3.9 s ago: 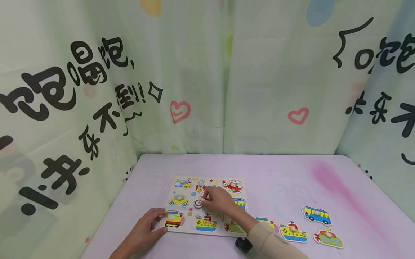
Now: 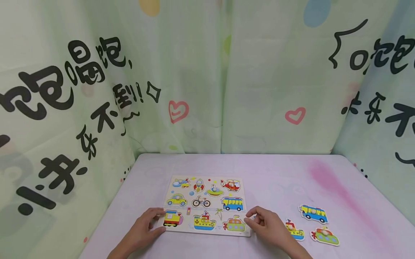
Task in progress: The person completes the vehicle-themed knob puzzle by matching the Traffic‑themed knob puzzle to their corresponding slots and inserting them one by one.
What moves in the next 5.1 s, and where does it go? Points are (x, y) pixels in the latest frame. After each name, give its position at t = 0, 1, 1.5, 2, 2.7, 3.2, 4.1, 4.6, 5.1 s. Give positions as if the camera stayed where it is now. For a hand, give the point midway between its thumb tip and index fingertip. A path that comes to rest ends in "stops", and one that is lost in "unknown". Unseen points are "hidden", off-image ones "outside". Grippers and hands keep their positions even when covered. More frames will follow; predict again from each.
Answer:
blue and yellow bus puzzle piece: (313, 214) (313, 214) (313, 214) (313, 214) (312, 212) (312, 212) (292, 211) (274, 224) (261, 220)
right hand: (250, 217) (279, 210) (299, 208) (308, 207) (313, 209) (313, 209) (293, 207) (275, 219) (264, 216)

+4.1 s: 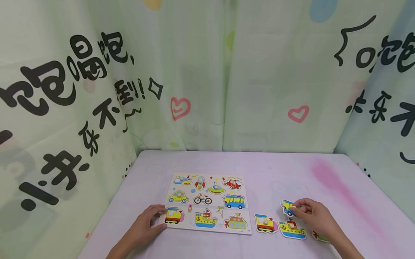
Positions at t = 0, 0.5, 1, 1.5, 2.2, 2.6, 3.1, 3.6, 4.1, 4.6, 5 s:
blue and yellow bus puzzle piece: (294, 210) (275, 222) (263, 218) (254, 216) (242, 209) (236, 205) (233, 202) stops
right hand: (295, 206) (277, 218) (266, 214) (257, 212) (246, 206) (241, 203) (238, 199) (237, 200) (238, 199) (241, 211) (247, 218)

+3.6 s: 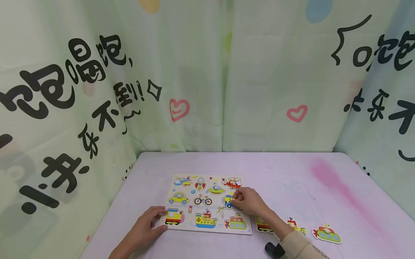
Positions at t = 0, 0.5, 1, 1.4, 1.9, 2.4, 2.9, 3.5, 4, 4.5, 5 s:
red and yellow train puzzle piece: (264, 226) (264, 226) (264, 226) (264, 226) (264, 226) (265, 223) (265, 222) (251, 222) (232, 223) (211, 224) (200, 222)
right hand: (237, 200) (238, 199) (241, 211) (247, 218) (261, 219) (267, 220) (267, 219) (254, 220) (235, 220) (215, 221) (205, 220)

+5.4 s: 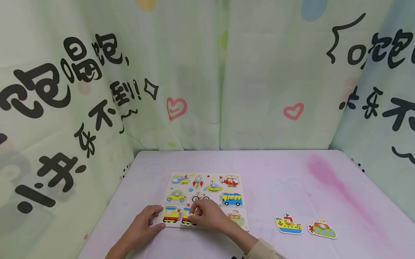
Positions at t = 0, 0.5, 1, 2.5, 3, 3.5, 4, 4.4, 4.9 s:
red and yellow train puzzle piece: (191, 217) (180, 216) (173, 215) stops
right hand: (196, 215) (186, 213) (180, 213) (180, 213) (190, 214) (198, 219) (213, 218) (227, 216) (244, 215)

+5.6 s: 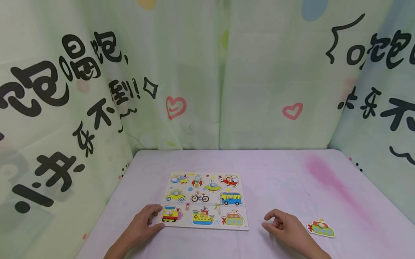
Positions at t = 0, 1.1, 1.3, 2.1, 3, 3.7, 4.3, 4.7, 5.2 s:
yellow and blue ship puzzle piece: hidden (286, 223) (286, 223) (286, 223) (269, 222) (243, 228) (221, 225) (211, 223) (203, 218)
right hand: (267, 221) (285, 218) (286, 219) (288, 218) (268, 217) (244, 223) (223, 221) (213, 219) (206, 216)

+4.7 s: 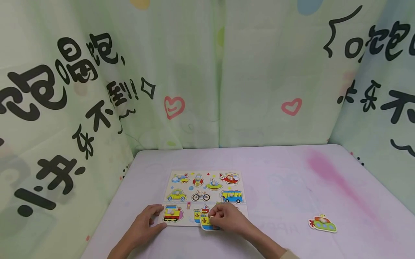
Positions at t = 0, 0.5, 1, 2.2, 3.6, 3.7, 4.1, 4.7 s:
yellow and blue ship puzzle piece: (212, 221) (205, 216) stops
right hand: (215, 217) (208, 214) (207, 214) (209, 215) (240, 217) (242, 217) (258, 216) (286, 206)

